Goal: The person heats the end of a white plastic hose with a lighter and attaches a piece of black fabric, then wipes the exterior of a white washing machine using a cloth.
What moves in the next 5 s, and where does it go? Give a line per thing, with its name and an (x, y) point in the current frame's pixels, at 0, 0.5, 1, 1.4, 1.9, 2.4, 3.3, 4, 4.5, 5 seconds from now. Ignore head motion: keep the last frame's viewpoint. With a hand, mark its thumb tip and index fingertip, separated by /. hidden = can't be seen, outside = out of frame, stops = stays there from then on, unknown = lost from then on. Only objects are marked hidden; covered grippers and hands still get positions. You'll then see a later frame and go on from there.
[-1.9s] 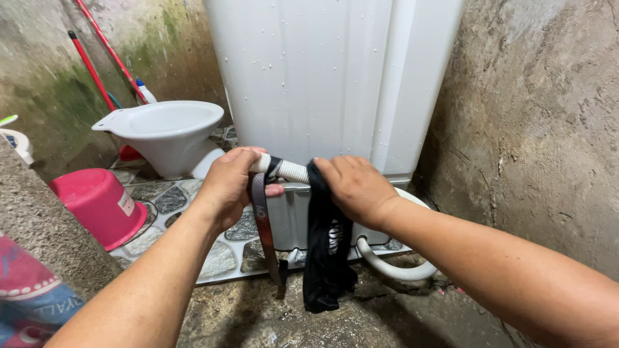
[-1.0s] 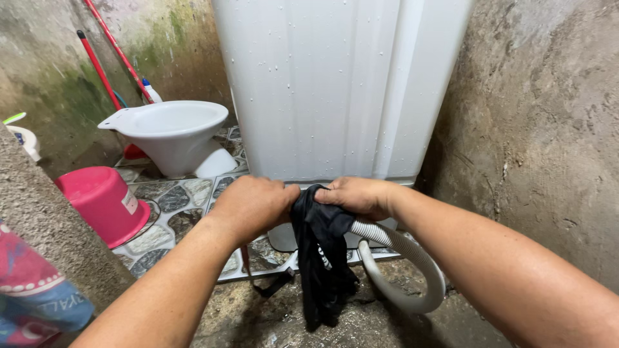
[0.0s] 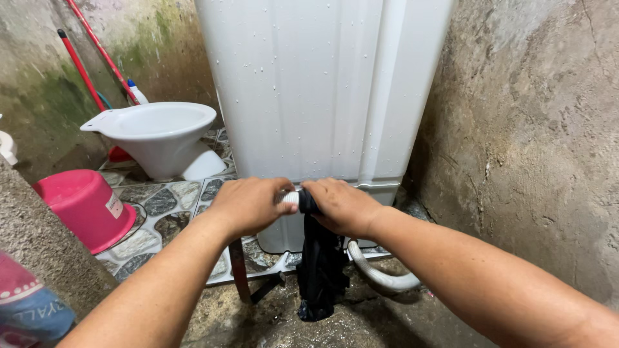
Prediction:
white corrugated drain hose: (397, 280) (390, 236) (397, 289) (382, 256) (389, 275) (381, 248) (367, 230) (388, 250) (222, 203) (287, 204)
black cloth: (321, 253) (322, 247) (330, 256) (326, 256) (325, 241) (333, 264) (310, 252) (324, 251) (316, 248) (322, 261)
left hand: (298, 208)/(288, 190) (304, 218)/(299, 196) (312, 222)/(303, 201) (300, 227)/(294, 205) (299, 215)/(288, 206) (286, 224)/(299, 203) (276, 206)/(282, 195) (299, 217)/(299, 193) (291, 210)/(289, 201) (294, 219)/(274, 213)
right hand: (312, 220)/(300, 184) (310, 181)/(311, 189) (311, 182)/(320, 185) (315, 240)/(311, 232) (327, 219)/(317, 198) (314, 234)/(313, 234) (293, 184)/(314, 205) (302, 190)/(310, 166) (308, 224)/(308, 210) (323, 220)/(313, 195)

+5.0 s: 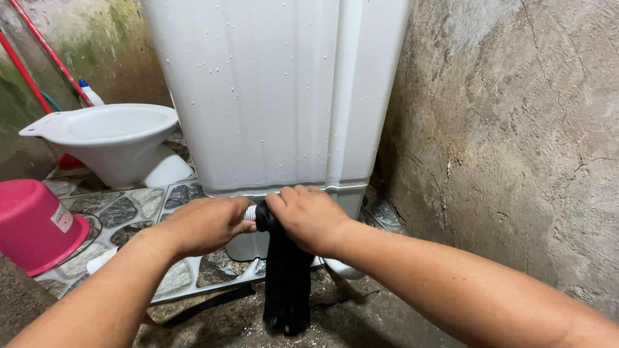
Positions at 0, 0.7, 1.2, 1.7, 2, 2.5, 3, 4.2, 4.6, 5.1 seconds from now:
white corrugated drain hose: (250, 213) (202, 201) (141, 250) (207, 203) (264, 212) (211, 210) (186, 226) (231, 221) (228, 220) (224, 232)
black cloth: (287, 269) (272, 279) (276, 265) (307, 275) (301, 259) (316, 267) (298, 259) (307, 290) (313, 291) (315, 279)
left hand: (257, 227)/(237, 222) (251, 233)/(255, 212) (252, 226)/(257, 215) (256, 218)/(272, 205) (249, 226)/(251, 220) (265, 222)/(273, 215) (261, 220)/(259, 216) (285, 239)/(290, 234) (283, 239)/(287, 235) (296, 242)/(289, 229)
right hand: (288, 227)/(277, 202) (261, 240)/(256, 231) (279, 230)/(269, 206) (305, 239)/(295, 235) (317, 233)/(300, 199) (316, 245)/(306, 238) (290, 238)/(288, 204) (309, 258)/(317, 240) (310, 268)/(302, 258) (327, 239)/(325, 226)

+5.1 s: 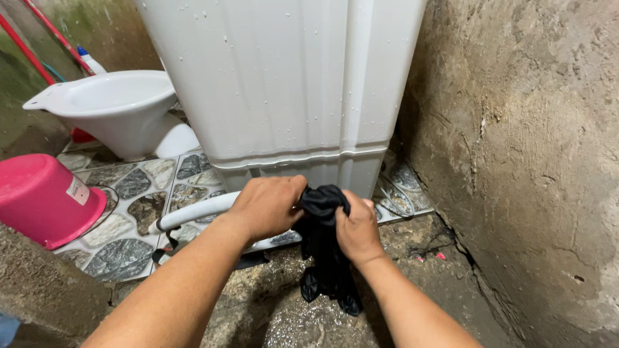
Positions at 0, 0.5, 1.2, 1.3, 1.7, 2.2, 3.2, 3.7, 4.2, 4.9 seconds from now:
white corrugated drain hose: (224, 203) (226, 189) (221, 224) (221, 227) (228, 224) (228, 246) (226, 223) (231, 233) (229, 244) (230, 245)
black cloth: (326, 246) (333, 252) (323, 251) (327, 254) (320, 243) (327, 240) (317, 258) (321, 272) (319, 264) (396, 242)
left hand: (302, 210)/(294, 196) (305, 201)/(289, 193) (296, 220)/(302, 213) (296, 219)/(311, 197) (309, 223)/(303, 211) (319, 258)/(305, 247) (303, 239)/(297, 229) (307, 252)/(297, 238) (298, 246)/(299, 238) (318, 241)/(302, 237)
right hand: (337, 204)/(335, 191) (343, 213)/(343, 206) (315, 197)/(316, 218) (319, 187)/(315, 216) (341, 204)/(348, 206) (339, 228)/(323, 223) (321, 255)/(318, 218) (329, 258)/(317, 241) (328, 241)/(321, 228) (444, 236)/(415, 217)

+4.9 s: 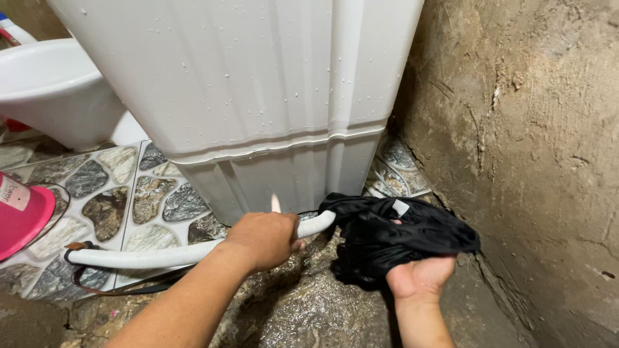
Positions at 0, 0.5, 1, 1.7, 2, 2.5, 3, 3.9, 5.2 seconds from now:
white corrugated drain hose: (203, 252) (217, 260) (215, 261) (207, 263) (199, 269) (194, 271) (172, 283) outside hidden
black cloth: (397, 237) (319, 255) (321, 259) (327, 259) (325, 256) (320, 262) (313, 260) (382, 222) hidden
left hand: (307, 244)/(288, 238) (299, 254)/(297, 246) (308, 262)/(299, 255) (306, 258)/(289, 251) (296, 255)/(299, 242) (307, 238)/(303, 231) (295, 246)/(304, 228) (387, 234)/(376, 179) unknown
right hand: (452, 228)/(418, 207) (320, 217)/(303, 224) (326, 219)/(313, 224) (330, 207)/(317, 210) (314, 215)/(307, 213) (326, 212)/(311, 217) (311, 228)/(305, 232) (389, 155)/(372, 176) unknown

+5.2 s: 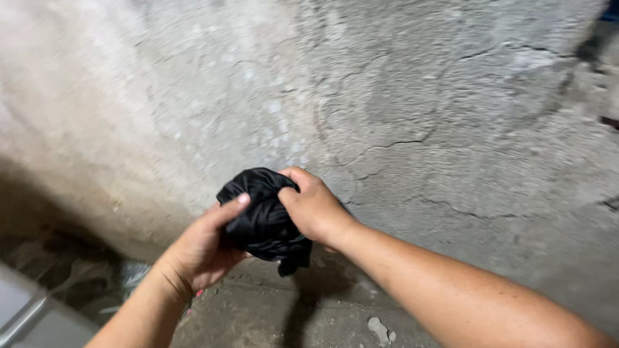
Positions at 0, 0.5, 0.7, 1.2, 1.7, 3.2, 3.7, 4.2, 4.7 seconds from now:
black cloth: (263, 215) (320, 226) (326, 219) (395, 220) outside outside outside outside outside
left hand: (245, 197)/(267, 195) (306, 213)/(321, 208) (313, 204)/(325, 201) (387, 199)/(353, 180) outside/(618, 129) outside outside outside outside
right hand: (281, 189)/(270, 178) (342, 208)/(332, 192) (353, 205)/(341, 193) (434, 208)/(424, 178) outside outside outside unknown

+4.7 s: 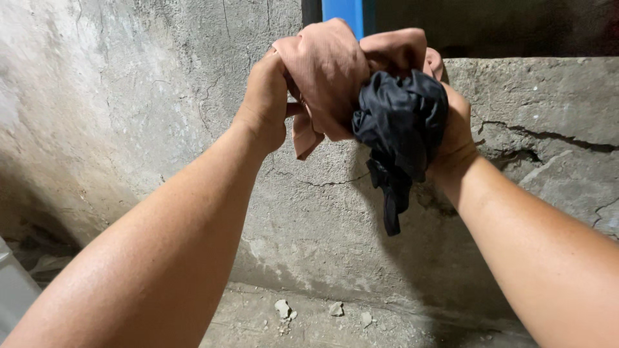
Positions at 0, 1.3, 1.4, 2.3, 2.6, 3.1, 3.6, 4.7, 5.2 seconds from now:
black cloth: (399, 128) (173, 212) (150, 224) (33, 322) outside outside outside outside outside
pinkish-brown cloth: (334, 77) (154, 138) (138, 147) (21, 252) outside outside outside outside outside
left hand: (291, 47)/(309, 54) (97, 123)/(136, 126) (89, 137)/(119, 143) outside outside outside outside outside outside
right hand: (416, 61)/(383, 53) (183, 152)/(160, 137) (165, 163)/(144, 150) (71, 260)/(57, 230) (21, 290)/(3, 272) outside outside outside outside

